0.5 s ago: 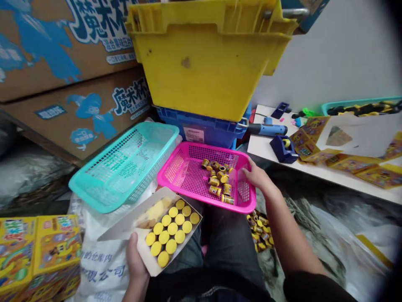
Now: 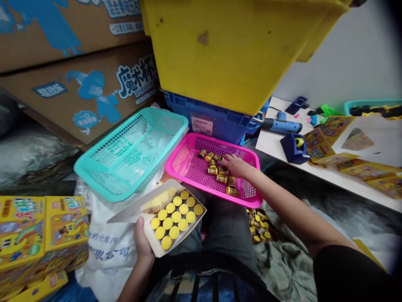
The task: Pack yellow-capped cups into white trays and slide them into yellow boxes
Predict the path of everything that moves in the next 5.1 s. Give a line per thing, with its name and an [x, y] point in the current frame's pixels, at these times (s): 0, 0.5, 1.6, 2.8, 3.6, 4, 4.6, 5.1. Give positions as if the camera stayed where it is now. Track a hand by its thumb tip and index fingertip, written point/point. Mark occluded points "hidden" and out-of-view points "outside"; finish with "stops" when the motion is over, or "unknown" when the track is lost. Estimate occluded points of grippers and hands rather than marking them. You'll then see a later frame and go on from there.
small yellow-capped cup: hidden [212, 173] [153, 217] [152, 223] stops
small yellow-capped cup: hidden hidden hidden [171, 212] [164, 215] [162, 215] [159, 217] [155, 215]
right hand: [229, 168]/[219, 165] [213, 184]/[214, 171] [222, 185]/[219, 179] [171, 219]/[167, 210] [173, 223]/[164, 226] [165, 222]/[155, 215] [170, 226]/[156, 225] [166, 220]/[159, 213]

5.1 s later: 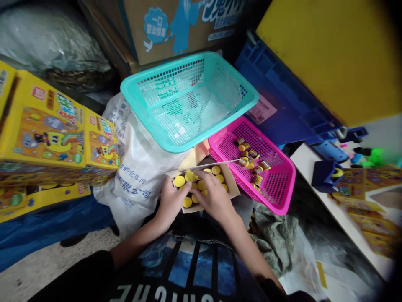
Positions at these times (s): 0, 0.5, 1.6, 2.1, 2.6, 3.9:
small yellow-capped cup: hidden hidden [213, 175] [200, 171] stops
right hand: [199, 186]/[195, 176] [237, 164]/[240, 159] [206, 179]/[209, 169] [199, 183]/[201, 172] [240, 155]/[243, 150] [217, 185]/[215, 179]

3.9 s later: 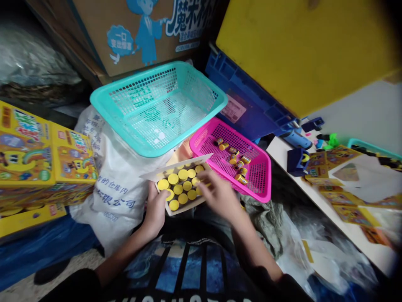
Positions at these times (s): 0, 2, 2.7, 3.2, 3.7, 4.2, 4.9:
small yellow-capped cup: hidden hidden [238, 162] [233, 181] [217, 175] [195, 171] [193, 171]
right hand: [199, 183]/[197, 178] [181, 198]/[178, 184] [235, 168]/[234, 161] [232, 188]/[237, 181] [216, 184]/[217, 172] [192, 175]/[193, 169] [207, 166]/[210, 160]

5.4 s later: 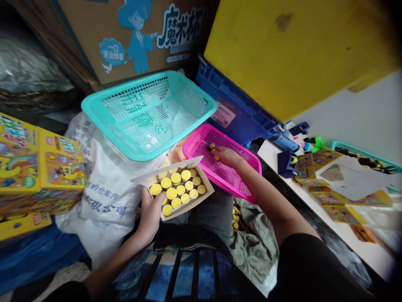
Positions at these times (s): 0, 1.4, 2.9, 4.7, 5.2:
small yellow-capped cup: hidden hidden hidden [222, 152] [208, 201]
right hand: [217, 156]/[213, 153] [213, 174]/[210, 163] [190, 190]/[185, 182] [221, 157]/[221, 155] [214, 199]/[203, 191]

